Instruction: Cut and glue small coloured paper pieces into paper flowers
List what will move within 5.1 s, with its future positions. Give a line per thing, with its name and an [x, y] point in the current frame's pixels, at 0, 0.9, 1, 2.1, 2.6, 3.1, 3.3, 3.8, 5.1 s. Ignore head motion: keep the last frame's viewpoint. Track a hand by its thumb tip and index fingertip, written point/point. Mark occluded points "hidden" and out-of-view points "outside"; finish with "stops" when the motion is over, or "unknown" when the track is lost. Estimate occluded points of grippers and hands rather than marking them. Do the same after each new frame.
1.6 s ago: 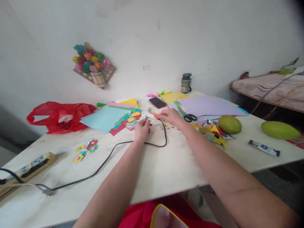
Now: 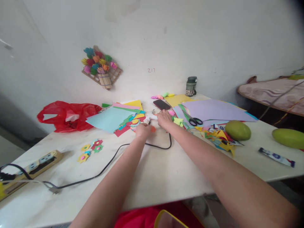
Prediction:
orange paper flower cutout: [153, 129] [151, 122] [144, 116] hidden [128, 124] [128, 125] [128, 125] [132, 124] [132, 126]
black pen: [149, 124] [151, 117] [151, 117] [149, 122] [151, 127] [145, 126] [145, 126] [146, 125] [145, 124]
left hand: [150, 128]/[149, 128] [150, 118]/[148, 119] [143, 114]/[141, 116] unknown
right hand: [158, 119]/[157, 118] [155, 118]/[153, 118] [156, 115]/[155, 116] [148, 122]/[147, 122] [146, 122]/[145, 122] [142, 124]/[140, 121] [142, 126]/[139, 122] [141, 120]/[140, 121] [142, 121]/[140, 121]

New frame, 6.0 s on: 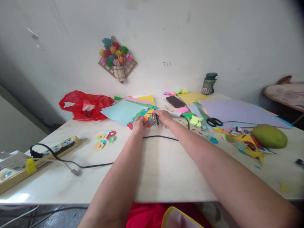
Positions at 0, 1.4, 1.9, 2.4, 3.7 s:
orange paper flower cutout: [145, 120] [146, 119] [146, 119] [149, 117] [157, 120]
black pen: [157, 120] [155, 118] [158, 114] hidden [170, 116]
pale yellow paper piece: hidden hidden [152, 113] hidden [160, 116]
left hand: [144, 117]/[142, 117] [144, 117]/[143, 117] [145, 116]/[143, 117] [147, 113]/[146, 117] [157, 115]/[155, 119]
right hand: [156, 115]/[151, 115] [154, 115]/[151, 112] [158, 111]/[155, 109] unknown

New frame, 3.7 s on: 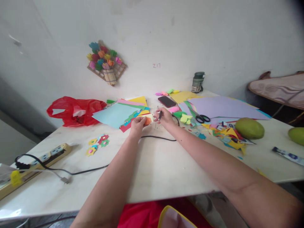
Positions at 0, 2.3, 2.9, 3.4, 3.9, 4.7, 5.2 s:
orange paper flower cutout: [148, 121] [160, 128] stops
black pen: [160, 116] [167, 120] [169, 120] [166, 124] [167, 124] [170, 119] [169, 123]
pale yellow paper piece: [151, 117] [162, 127] [161, 126] [160, 126] [160, 126] [161, 126] [159, 122]
left hand: [148, 116]/[145, 120] [160, 124]/[158, 128] [160, 122]/[157, 124] [158, 120]/[156, 118] [160, 125]/[153, 128] stops
right hand: [153, 112]/[155, 113] [163, 120]/[164, 117] [162, 120]/[163, 119] [159, 123]/[162, 120] [160, 123]/[162, 119] [162, 119]/[164, 119] [160, 123]/[162, 120]

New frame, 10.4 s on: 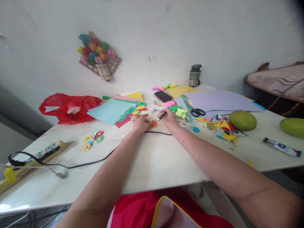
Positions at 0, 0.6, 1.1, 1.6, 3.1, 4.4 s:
black pen: [162, 116] [159, 120] [158, 120] [163, 114] [165, 110] [167, 109]
left hand: [153, 123]/[150, 125] [152, 122]/[153, 124] [147, 122]/[151, 121] [157, 131]/[159, 125] [159, 132]/[157, 125] [164, 134]/[158, 125]
right hand: [159, 112]/[160, 113] [154, 116]/[155, 118] [153, 117]/[155, 119] [157, 113]/[156, 118] stops

